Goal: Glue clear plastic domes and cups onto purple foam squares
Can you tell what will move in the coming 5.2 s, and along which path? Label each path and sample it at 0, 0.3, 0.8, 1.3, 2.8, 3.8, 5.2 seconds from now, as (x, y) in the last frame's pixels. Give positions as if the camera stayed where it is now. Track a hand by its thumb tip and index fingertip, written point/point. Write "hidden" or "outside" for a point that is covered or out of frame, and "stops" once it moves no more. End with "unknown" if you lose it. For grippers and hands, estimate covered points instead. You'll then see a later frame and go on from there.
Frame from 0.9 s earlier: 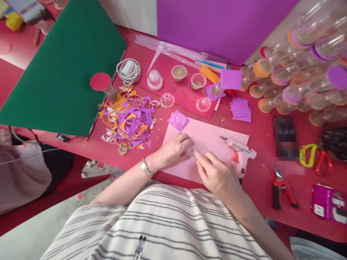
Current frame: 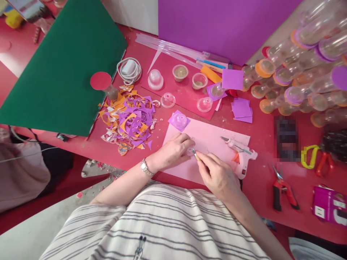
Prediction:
right hand: (200, 160)/(192, 152) (201, 160)/(194, 151) (202, 167)/(196, 156) (201, 163)/(195, 155) (201, 163)/(195, 154) (204, 163)/(193, 152) (200, 160)/(194, 151)

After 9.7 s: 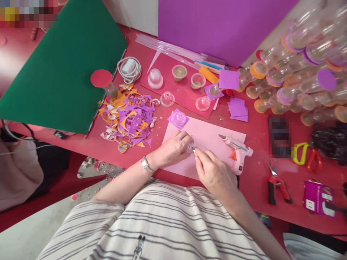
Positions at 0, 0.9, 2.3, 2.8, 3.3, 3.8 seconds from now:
craft knife with yellowish handle: (195, 153) (200, 157) (198, 156) (196, 151) (194, 158) (213, 149)
left hand: (189, 152)/(193, 145) (185, 151)/(199, 137) (191, 153)/(194, 145) (192, 152)/(194, 145) (190, 151)/(193, 144) (198, 154)/(195, 136)
right hand: (199, 157)/(194, 149) (203, 161)/(197, 153) (201, 158)/(194, 151) (200, 155)/(194, 147) (201, 164)/(193, 155) (205, 146)/(204, 148)

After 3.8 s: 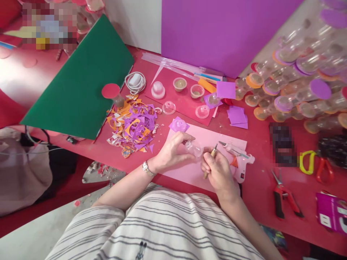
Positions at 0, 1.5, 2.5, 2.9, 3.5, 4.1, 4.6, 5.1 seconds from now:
clear plastic cup: (194, 149) (210, 141) stops
craft knife with yellowish handle: (212, 155) (220, 147) (215, 149) (222, 151) (223, 152) (221, 152) stops
left hand: (197, 160)/(194, 142) (197, 138)/(198, 138) (201, 139)/(195, 138) (199, 142)/(197, 142) (201, 139)/(198, 140) (201, 140)/(199, 140) (200, 144)/(198, 143) (203, 143)/(198, 142)
right hand: (204, 152)/(204, 154) (207, 145)/(205, 150) (200, 148)/(200, 147) (205, 146)/(205, 147) (207, 147)/(208, 149) (204, 147)/(202, 148) stops

